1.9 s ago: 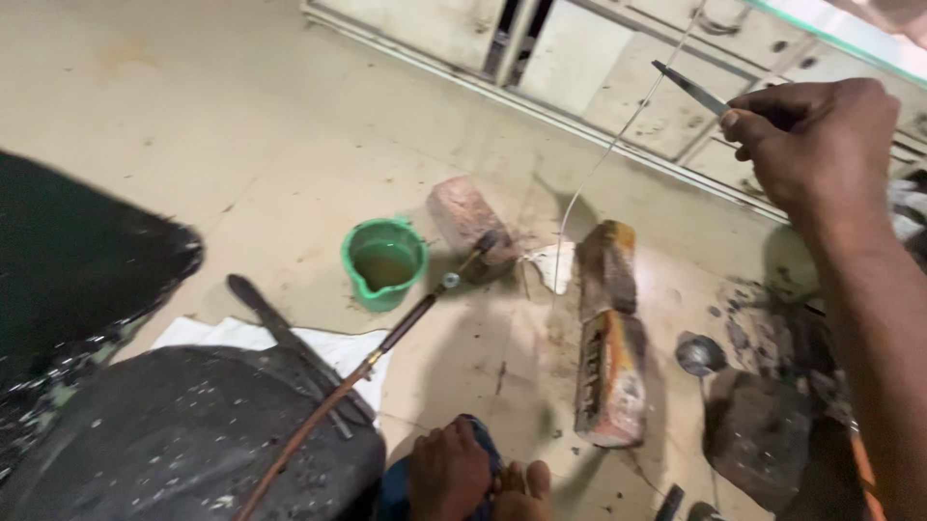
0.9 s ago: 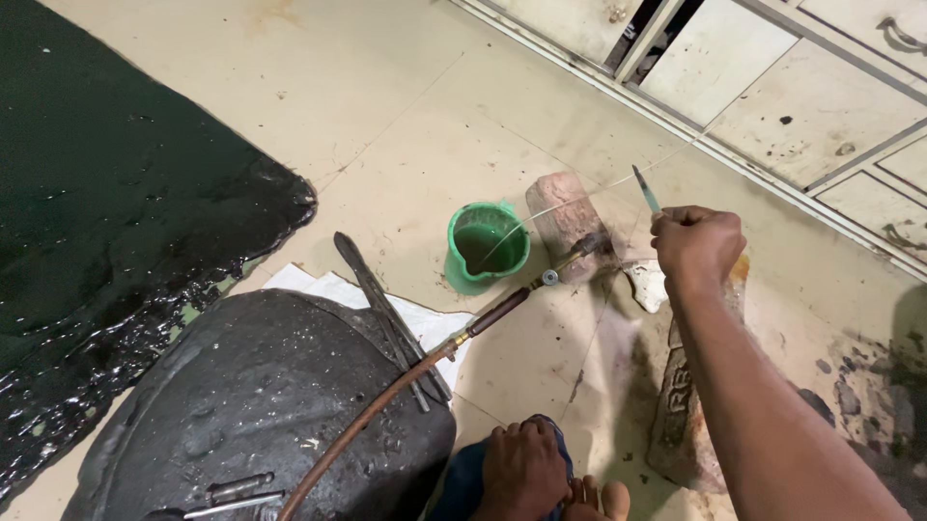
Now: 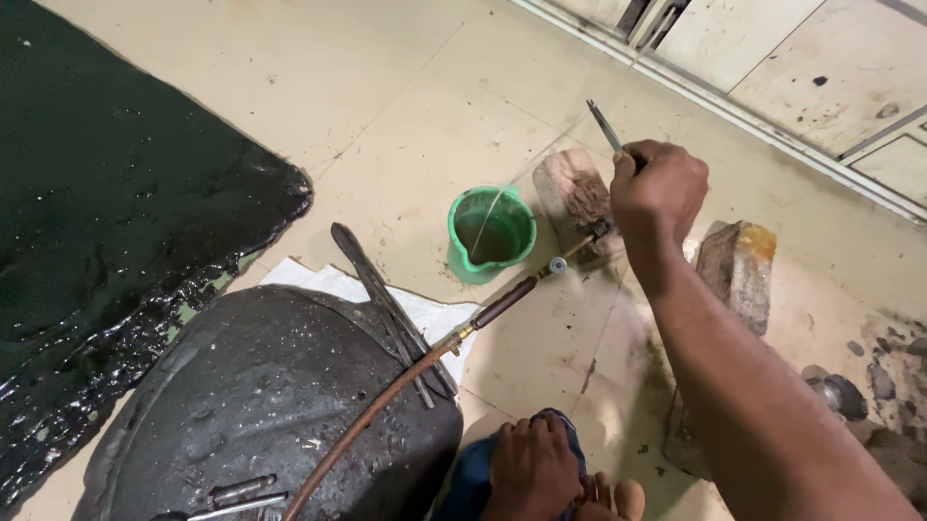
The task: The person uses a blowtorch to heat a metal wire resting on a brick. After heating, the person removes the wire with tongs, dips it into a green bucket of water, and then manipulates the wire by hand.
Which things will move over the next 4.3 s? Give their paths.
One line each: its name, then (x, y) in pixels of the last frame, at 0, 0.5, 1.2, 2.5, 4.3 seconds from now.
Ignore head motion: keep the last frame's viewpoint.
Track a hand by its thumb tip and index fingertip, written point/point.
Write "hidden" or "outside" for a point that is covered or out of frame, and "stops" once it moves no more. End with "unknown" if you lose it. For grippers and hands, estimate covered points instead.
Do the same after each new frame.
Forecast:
thin metal wire: (547, 149) (765, 36) (843, 175) (527, 240) outside
metal tweezer tongs: (608, 132) (878, 33) outside (592, 398) (653, 487)
small green plastic bucket: (491, 230) (491, 230) (491, 230) (491, 230) (671, 319)
left hand: (567, 453)/(549, 425) (561, 440)/(542, 417) (581, 359)/(581, 339) (493, 242)/(494, 241) (417, 240)/(413, 167)
right hand: (625, 156)/(627, 149) (892, 69)/(893, 69) outside (604, 423)/(605, 418) (646, 379)/(618, 370)

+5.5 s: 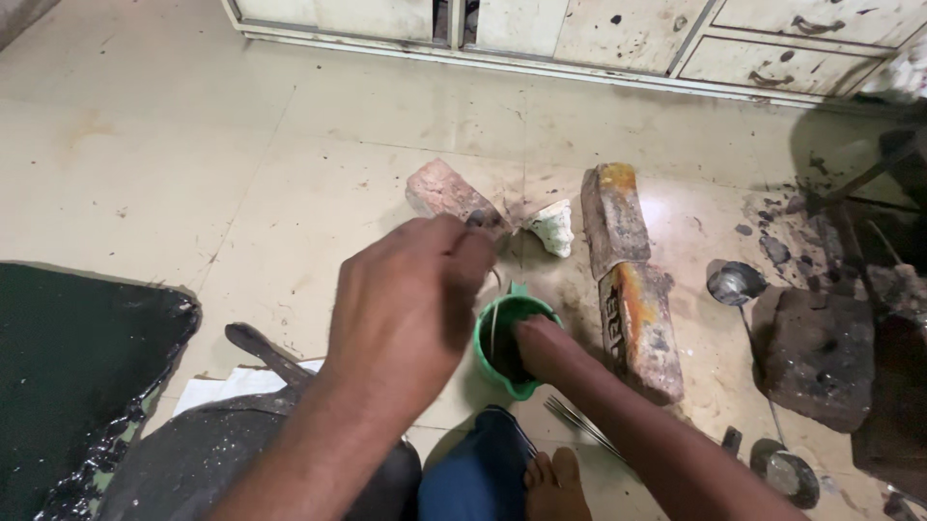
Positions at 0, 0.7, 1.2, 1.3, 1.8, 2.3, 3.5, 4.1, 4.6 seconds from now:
thin metal wire: (497, 281) (544, 283) (581, 244) (584, 245) (571, 281) (492, 279) (557, 289) (555, 294) (484, 294)
left hand: (463, 268)/(476, 248) (513, 240)/(540, 225) (583, 246)/(574, 155) (591, 250)/(581, 150) (578, 244)/(569, 182) (449, 248)/(447, 222) (547, 253)/(557, 253) (548, 257)/(549, 259) (434, 274)/(436, 250)
right hand: (523, 351)/(517, 347) (578, 222)/(567, 220) (605, 214)/(604, 214) (604, 218)/(615, 220) (631, 197)/(624, 200) (522, 342)/(516, 337) (565, 250)/(566, 238) (574, 247)/(571, 235) (528, 345)/(519, 341)

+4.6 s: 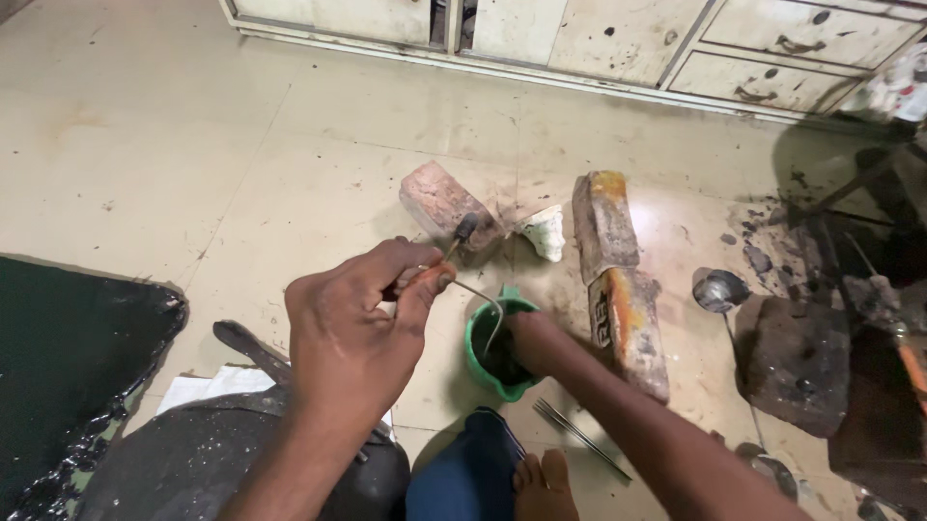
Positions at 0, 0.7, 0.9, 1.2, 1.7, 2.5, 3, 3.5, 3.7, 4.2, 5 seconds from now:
thin metal wire: (479, 294) (532, 297) (542, 297) (549, 299) (549, 301) (477, 298) (520, 301) (546, 302) (545, 303) stops
left hand: (431, 273)/(434, 250) (522, 271)/(528, 264) (535, 269)/(545, 267) (540, 269)/(549, 264) (546, 266)/(551, 271) (425, 279)/(431, 260) (504, 265)/(505, 264) (538, 274)/(543, 272) (537, 273)/(539, 275) (529, 271)/(533, 271) (521, 270)/(526, 272)
right hand: (518, 348)/(509, 344) (550, 259)/(546, 253) (552, 267)/(552, 252) (556, 267)/(553, 252) (551, 270)/(547, 258) (512, 350)/(505, 345) (563, 274)/(554, 268) (557, 280)/(555, 271) (553, 282)/(549, 267) (544, 281)/(547, 272) (543, 277)/(540, 270)

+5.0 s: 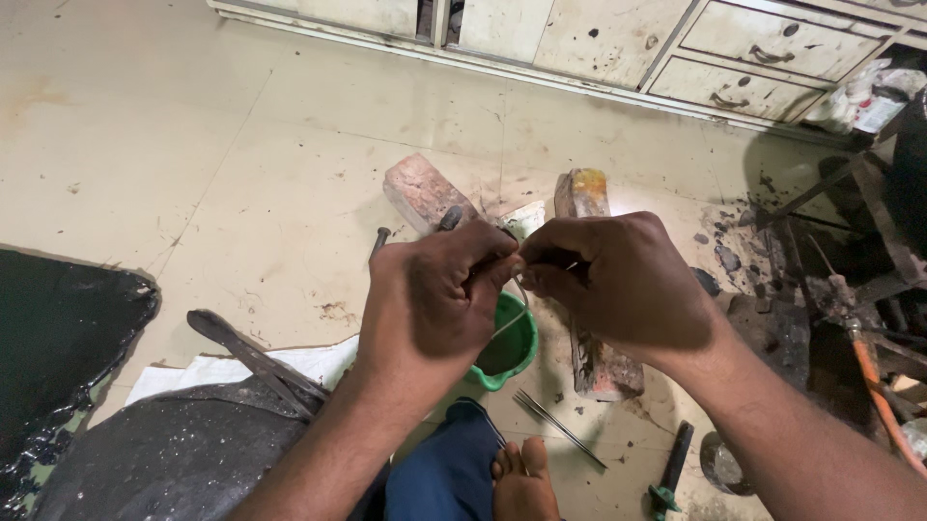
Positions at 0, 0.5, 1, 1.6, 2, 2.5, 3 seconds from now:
thin metal wire: (523, 292) (474, 292) (495, 289) (499, 299) (500, 300) (500, 299) (521, 278)
left hand: (508, 259)/(512, 261) (431, 268)/(434, 253) (434, 261)/(444, 246) (460, 273)/(459, 260) (466, 273)/(462, 262) (464, 275)/(465, 263) (456, 238)/(469, 216)
right hand: (529, 267)/(526, 261) (503, 346)/(499, 341) (536, 295)/(530, 288) (519, 297)/(515, 283) (514, 299)/(511, 284) (519, 297)/(516, 282) (534, 316)/(513, 289)

